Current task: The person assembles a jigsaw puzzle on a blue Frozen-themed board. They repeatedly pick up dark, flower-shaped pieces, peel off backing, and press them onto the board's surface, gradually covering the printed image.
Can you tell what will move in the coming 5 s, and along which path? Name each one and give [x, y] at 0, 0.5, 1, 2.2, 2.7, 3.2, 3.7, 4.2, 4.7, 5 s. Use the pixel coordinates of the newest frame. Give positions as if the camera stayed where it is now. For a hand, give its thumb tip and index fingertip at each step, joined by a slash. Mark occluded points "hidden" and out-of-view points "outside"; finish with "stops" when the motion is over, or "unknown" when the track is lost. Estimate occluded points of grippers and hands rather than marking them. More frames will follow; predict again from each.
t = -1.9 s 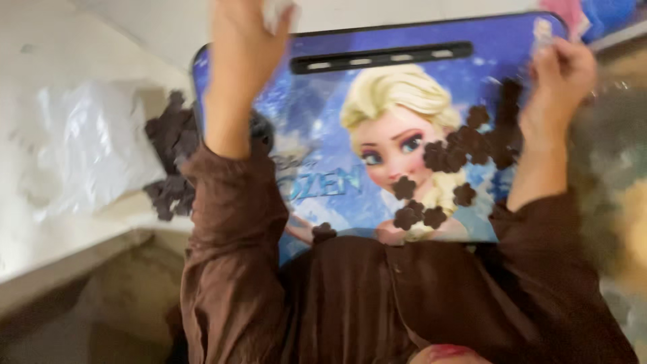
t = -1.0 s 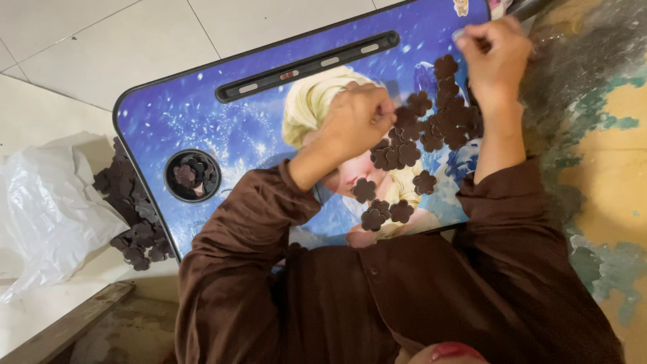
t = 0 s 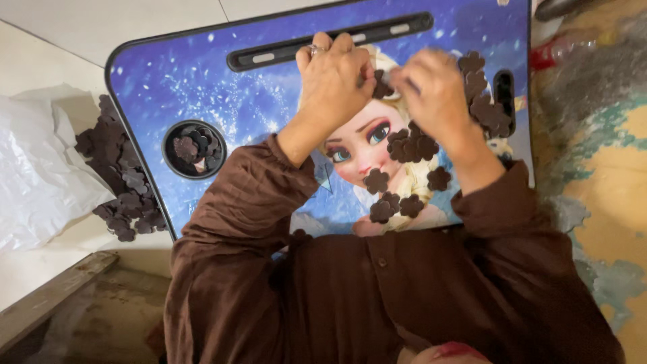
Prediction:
small grey cloth: [393, 78] [406, 56] [403, 39] [408, 39] [405, 57] [378, 91] [377, 80] [400, 51] [397, 60] [395, 64]
dark brown flower-shaped piece: [382, 85] [383, 80] [380, 64] [382, 62] [385, 79] [385, 80] [388, 81] stops
left hand: [370, 80]/[364, 80] [369, 72]/[364, 74] [371, 53]/[365, 55] [379, 54]/[370, 50] [389, 111]/[384, 91] [388, 124]/[384, 98] [389, 128]/[388, 94] [390, 127]/[391, 92] [392, 128]/[390, 94] [386, 123]/[390, 96]
right hand: [390, 79]/[401, 79] [406, 58]/[415, 54] [398, 39]/[408, 32] [397, 39]/[408, 28] [405, 61]/[414, 53] [381, 89]/[387, 83] [379, 84]/[386, 77] [396, 61]/[406, 59] [393, 58]/[403, 55] [375, 150]/[388, 128]

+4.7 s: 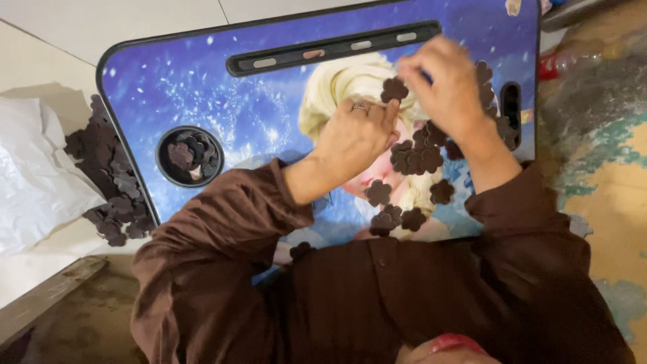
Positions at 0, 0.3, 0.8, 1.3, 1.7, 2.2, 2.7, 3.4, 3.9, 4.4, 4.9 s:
small grey cloth: [401, 67] [400, 71] [398, 79] [396, 86] [396, 92] [396, 85] [403, 62] [410, 62] [422, 56] [420, 56] [394, 115]
dark brown flower-shaped piece: [394, 90] [397, 89] [393, 86] [392, 85] [395, 88] [391, 87] [394, 87] [393, 87] [392, 98] [394, 110] [393, 111]
left hand: [394, 136]/[393, 101] [389, 131]/[394, 104] [387, 132]/[397, 94] [391, 140]/[392, 100] [391, 141]/[391, 105] [391, 144]/[392, 104] [392, 142]/[391, 100] [393, 140]/[391, 104] [388, 112]/[391, 98] [388, 107]/[389, 96] [383, 111]/[381, 107]
right hand: [398, 65]/[408, 62] [381, 161]/[395, 139] [358, 207]/[354, 176] [402, 91]/[406, 82] [400, 94]/[406, 92] [400, 83]/[405, 78] [401, 67]/[411, 66] [407, 70]/[416, 73] [427, 62]/[435, 63] [423, 63]/[433, 60] [401, 119]/[409, 114]

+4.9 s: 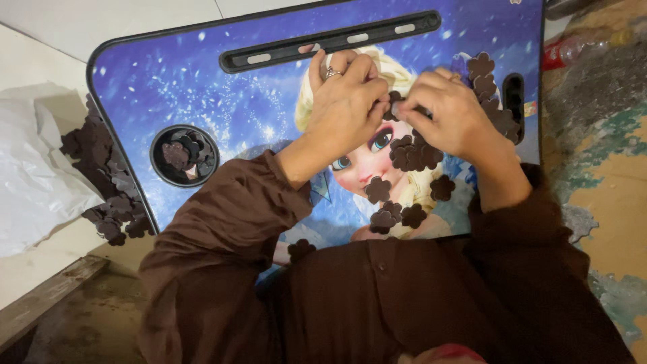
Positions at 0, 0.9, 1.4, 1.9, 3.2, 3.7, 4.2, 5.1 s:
small grey cloth: [394, 109] [392, 109] [391, 112] [395, 99] [388, 102] [403, 98] [391, 99] [391, 143]
left hand: [383, 105]/[381, 102] [385, 105]/[385, 102] [385, 103]/[382, 102] [386, 104]/[386, 99] [381, 99]/[384, 89] [374, 105]/[378, 96] [380, 103]/[378, 94] [372, 102]/[368, 95]
right hand: [401, 114]/[409, 108] [399, 113]/[410, 111] [398, 117]/[410, 111] [402, 103]/[411, 100] [398, 107]/[402, 102] [404, 105]/[410, 99] [398, 106]/[404, 102] [510, 82]/[513, 57]

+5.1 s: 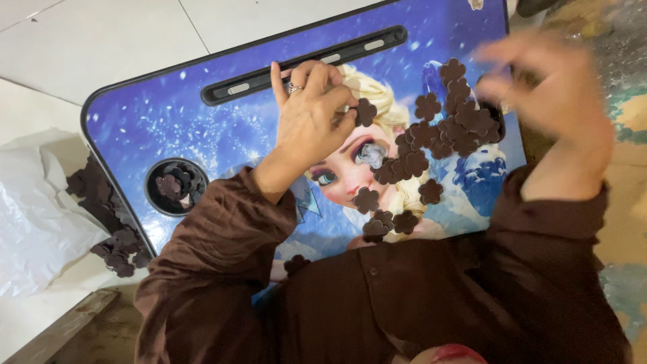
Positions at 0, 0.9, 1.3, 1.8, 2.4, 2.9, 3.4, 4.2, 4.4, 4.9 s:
small grey cloth: [372, 155] [372, 155] [372, 155] [372, 155] [372, 155] [372, 155] [372, 155] [372, 155] [372, 155] [378, 140]
dark brown flower-shaped piece: [365, 112] [360, 117] [360, 116] [362, 113] [365, 109] [366, 109] [365, 111] [364, 113] [366, 110] [362, 100]
clear plastic bottle with red label and yellow cap: [545, 45] [545, 45] [552, 43] [536, 33] [510, 19] [529, 13] [538, 24] [549, 36] [541, 43] [541, 43]
left hand: [353, 116]/[348, 110] [348, 122]/[344, 113] [346, 122]/[346, 113] [348, 116]/[346, 110] [354, 112]/[350, 106] [355, 110]/[350, 106] [353, 114]/[348, 108] [352, 115]/[348, 111] [354, 112]/[349, 106] [350, 99]/[344, 97]

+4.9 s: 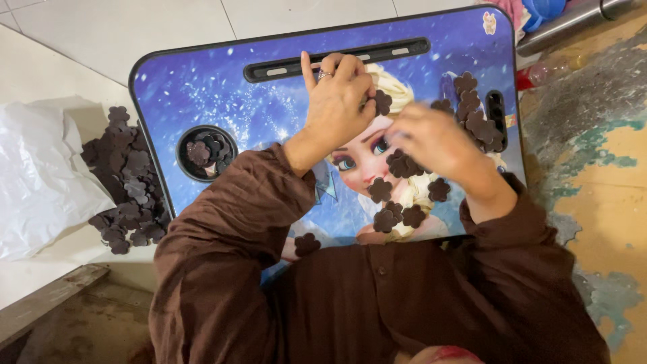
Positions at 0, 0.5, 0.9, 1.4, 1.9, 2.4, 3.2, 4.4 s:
small grey cloth: [395, 138] [379, 108] [392, 90] [393, 87] [382, 104] [381, 101] [386, 139] [485, 26]
left hand: [370, 102]/[365, 99] [372, 105]/[371, 71] [370, 106]/[374, 78] [371, 108]/[376, 86] [371, 107]/[370, 98] [371, 107]/[369, 101] [371, 108]/[368, 102] [463, 62]/outside
right hand: [391, 138]/[392, 132] [383, 108]/[388, 102] [389, 94]/[397, 92] [392, 90]/[399, 86] [389, 112]/[395, 106] [387, 105]/[393, 99] [392, 134]/[391, 131] [491, 23]/[502, 7]

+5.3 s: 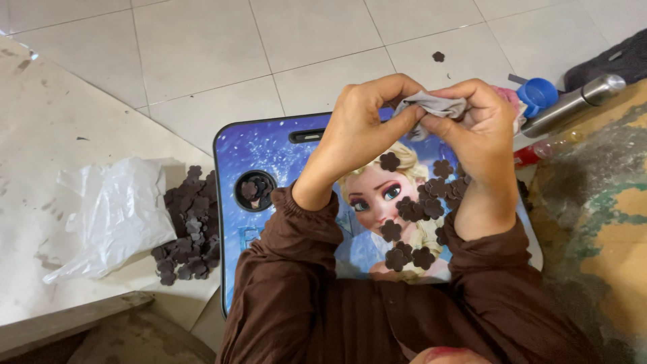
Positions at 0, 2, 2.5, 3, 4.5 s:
left hand: [417, 109]/[424, 98] [77, 158]/[29, 128] [223, 74]/[164, 40] [438, 118]/[437, 93] [289, 58]/[283, 11]

